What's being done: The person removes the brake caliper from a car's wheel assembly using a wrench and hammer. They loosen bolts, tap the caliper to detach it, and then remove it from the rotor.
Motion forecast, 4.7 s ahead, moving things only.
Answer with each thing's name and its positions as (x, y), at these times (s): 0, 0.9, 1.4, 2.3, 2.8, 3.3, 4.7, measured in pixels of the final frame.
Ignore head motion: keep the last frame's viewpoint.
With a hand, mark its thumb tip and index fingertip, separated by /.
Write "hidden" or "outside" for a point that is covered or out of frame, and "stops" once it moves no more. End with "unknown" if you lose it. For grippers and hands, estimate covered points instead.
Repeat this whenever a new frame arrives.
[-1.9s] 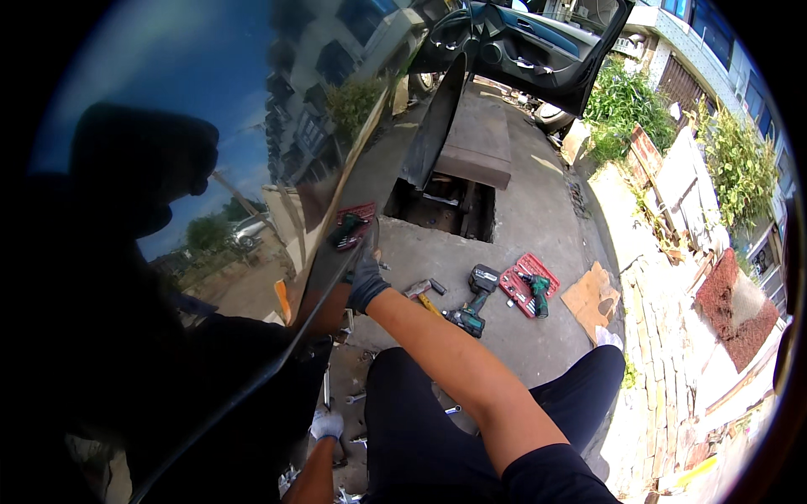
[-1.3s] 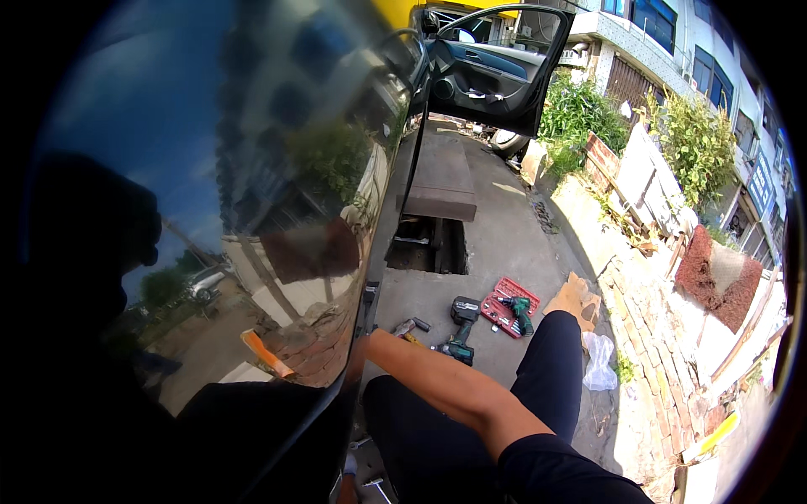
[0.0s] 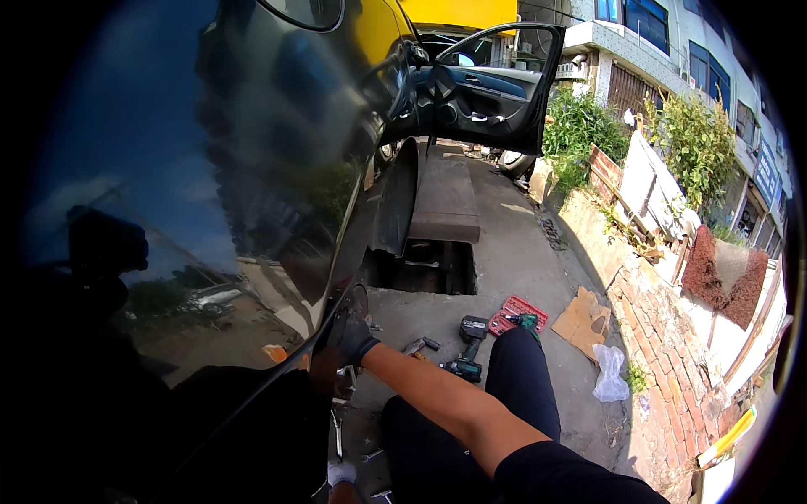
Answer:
silver brake caliper: hidden hidden hidden outside outside (364, 485) (290, 403)
grey rubber brake hose: hidden (299, 279) (307, 283) (319, 284) (311, 280) (311, 282) (311, 274)
left hand: (347, 453)/(342, 459) (377, 439)/(379, 440) outside outside outside (382, 496)/(358, 490) (302, 393)/(270, 405)
right hand: (323, 342)/(330, 328) (322, 343)/(326, 331) (328, 347)/(332, 337) (331, 345)/(337, 333) (331, 346)/(337, 337) (332, 342)/(335, 337) (299, 342)/(296, 337)

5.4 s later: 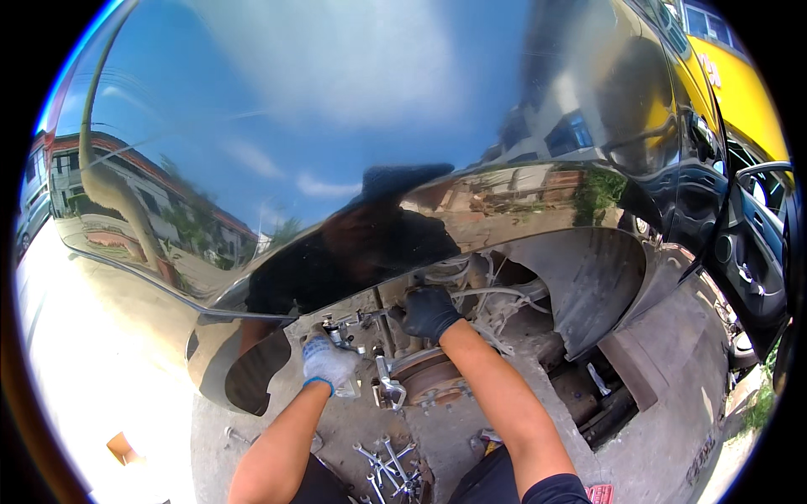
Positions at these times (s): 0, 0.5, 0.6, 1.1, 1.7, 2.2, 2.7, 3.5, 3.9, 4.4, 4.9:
silver brake caliper: (340, 350) (340, 346) (340, 347) (345, 343) (359, 334) (383, 337) (401, 338) (427, 351) (429, 350) (433, 360) (440, 372)
grey rubber brake hose: (477, 292) (483, 290) (482, 290) (485, 289) (488, 290) (489, 294) (509, 287) (524, 292) (515, 288) (511, 287) (508, 289)
left hand: (354, 353)/(327, 339) (352, 353)/(327, 334) (351, 352)/(327, 333) (355, 346)/(331, 327) (370, 348)/(340, 319) (393, 355)/(358, 319) (420, 361)/(383, 319) (442, 380)/(407, 332) (437, 378)/(405, 334) (450, 389)/(418, 343) (414, 356)/(401, 322)
right hand: (394, 313)/(407, 308) (393, 304)/(405, 299) (393, 302)/(405, 297) (401, 300)/(409, 296) (412, 305)/(416, 296) (412, 314)/(415, 304) (436, 313)/(435, 295) (453, 324)/(449, 318) (455, 327)/(451, 307) (438, 333)/(447, 314) (442, 341)/(448, 323)

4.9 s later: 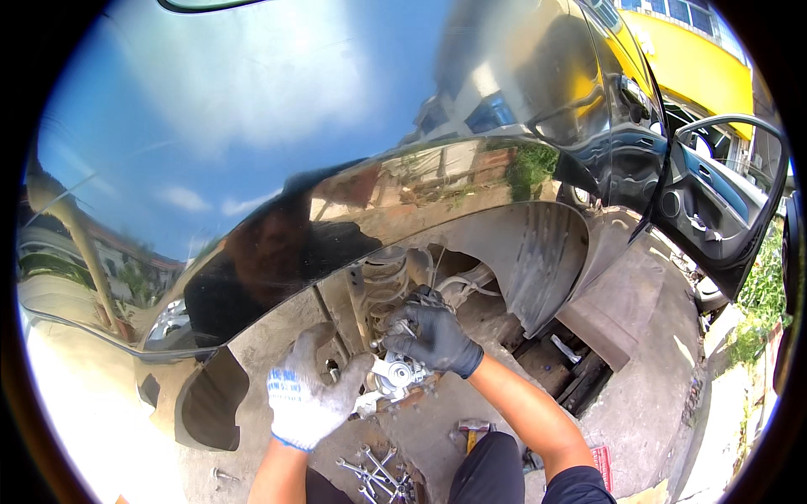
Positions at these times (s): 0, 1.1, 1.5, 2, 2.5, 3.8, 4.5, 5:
silver brake caliper: (395, 375) (391, 376) (380, 381) (396, 382) (404, 378) (422, 398) (421, 391) (410, 398)
grey rubber brake hose: (448, 281) (439, 278) (436, 278) (434, 282) (429, 286) (434, 292) (426, 292) (420, 295)
left hand: (363, 365)/(344, 333) (398, 396)/(397, 352) (398, 395)/(397, 353) (415, 399)/(412, 334) (421, 387)/(404, 350) (442, 408)/(435, 361) (434, 399)/(422, 362) (433, 398)/(413, 364)
right hand: (389, 344)/(392, 325) (382, 336)/(377, 327) (386, 357)/(370, 342) (407, 375)/(384, 352) (395, 400)/(408, 327) (418, 401)/(421, 383) (413, 386)/(419, 367) (412, 379)/(420, 355)

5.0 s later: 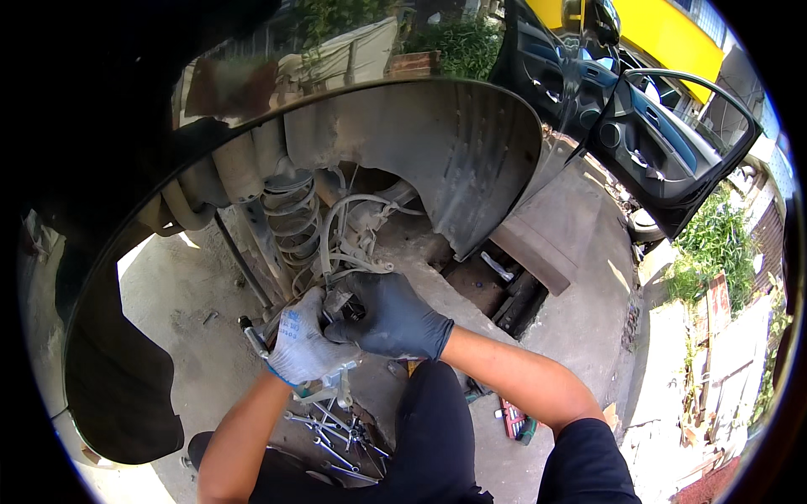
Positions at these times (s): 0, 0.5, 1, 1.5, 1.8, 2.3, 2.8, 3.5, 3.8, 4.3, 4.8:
silver brake caliper: (335, 353) (332, 354) (330, 348) (334, 358) (340, 359) (345, 359) (347, 362) (350, 368) (347, 365) stops
grey rubber brake hose: (328, 227) (325, 228) (321, 223) (328, 226) (328, 225) (329, 223) (322, 233) (326, 253) (327, 258) (328, 267) (327, 247)
left hand: (361, 347)/(332, 309) (364, 348)/(336, 305) (356, 352)/(335, 296) (359, 358)/(342, 317) (365, 353)/(348, 319) (370, 346)/(352, 318) (369, 349)/(344, 320) (370, 347)/(342, 316) (377, 348)/(350, 313) (370, 349)/(347, 318) (370, 347)/(352, 306)
right hand: (332, 332)/(338, 301) (333, 332)/(339, 297) (328, 330)/(338, 297) (343, 342)/(356, 311) (344, 334)/(352, 305) (351, 333)/(365, 302) (349, 330)/(358, 304) (353, 329)/(363, 306) (355, 331)/(355, 312) (351, 329)/(355, 315) (350, 333)/(357, 321)

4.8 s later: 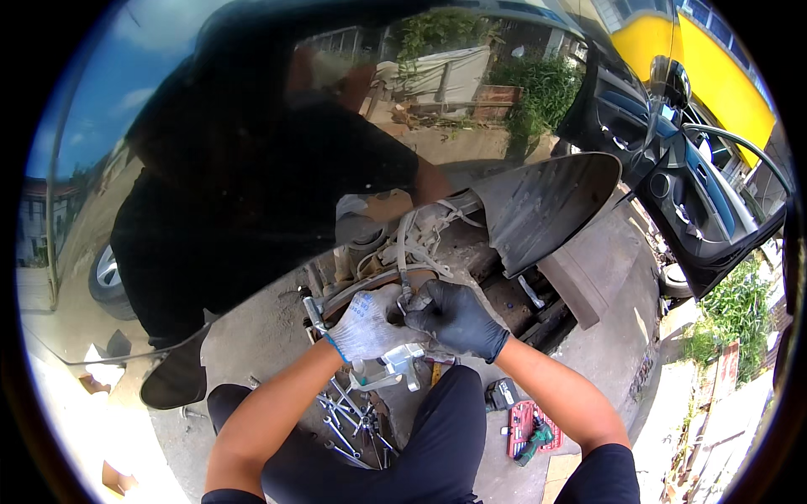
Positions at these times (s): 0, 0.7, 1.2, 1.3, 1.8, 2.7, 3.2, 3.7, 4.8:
silver brake caliper: (396, 346) (398, 343) (394, 344) (397, 346) (396, 348) (403, 327) (400, 323) (406, 322) (396, 326)
grey rubber brake hose: (402, 237) (404, 225) (404, 224) (405, 225) (404, 224) (407, 221) (405, 217) (421, 215) (412, 212)
left hand: (422, 337)/(412, 296) (417, 335)/(404, 301) (414, 334)/(400, 299) (416, 338)/(407, 298) (425, 337)/(411, 289) (422, 335)/(410, 319) (426, 335)/(414, 314) (427, 337)/(417, 313) (416, 337)/(403, 309)
right hand: (407, 320)/(415, 310) (409, 317)/(419, 312) (409, 318)/(419, 311) (409, 316)/(419, 308) (409, 317)/(424, 310) (372, 423)/(380, 422) (376, 449)/(380, 449) (376, 437)/(380, 436) (436, 400)/(442, 362)

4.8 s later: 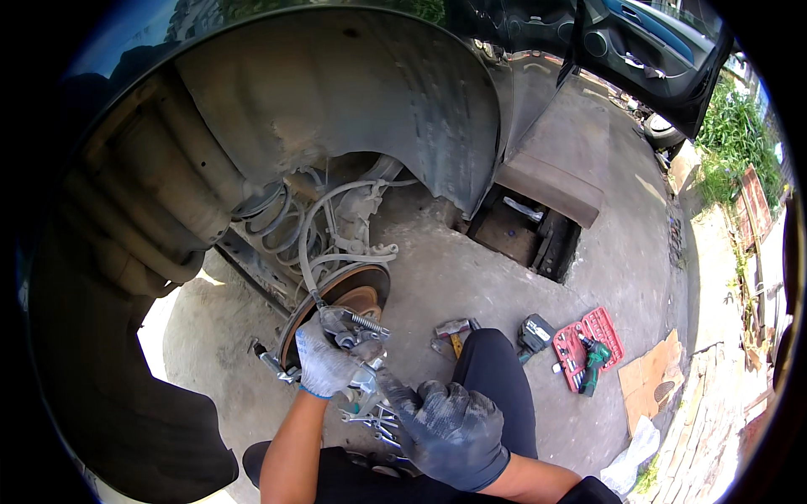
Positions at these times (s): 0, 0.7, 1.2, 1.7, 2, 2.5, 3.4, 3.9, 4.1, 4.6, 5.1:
silver brake caliper: (353, 343) (352, 341) (353, 341) (359, 339) (360, 336) (364, 334) (364, 334) (366, 327) (369, 324) (375, 328) (376, 330)
grey rubber brake hose: (308, 223) (308, 221) (313, 211) (313, 205) (313, 201) (312, 202) (314, 199) (311, 200) (315, 195) stops
small steel wrench: (364, 365) (370, 378) (371, 377) (369, 363) (369, 359) (368, 360) (359, 353) (358, 349) hidden hidden hidden
left hand: (378, 344)/(353, 323) (377, 344)/(351, 322) (378, 341)/(350, 320) (380, 338)/(356, 317) (383, 336)/(359, 313) (381, 328)/(355, 310) (379, 330)/(345, 307) (368, 324)/(324, 303) (358, 345)/(318, 315) (360, 339)/(355, 315) (369, 338)/(358, 312)
right hand: (412, 413)/(390, 377) (392, 413)/(390, 378) (392, 411)/(388, 377) (383, 416)/(379, 374) (385, 412)/(382, 372) (386, 412)/(383, 388) (379, 410)/(376, 387) (370, 396)/(368, 362) (382, 404)/(379, 375) (381, 404)/(380, 369) (379, 404)/(381, 364)

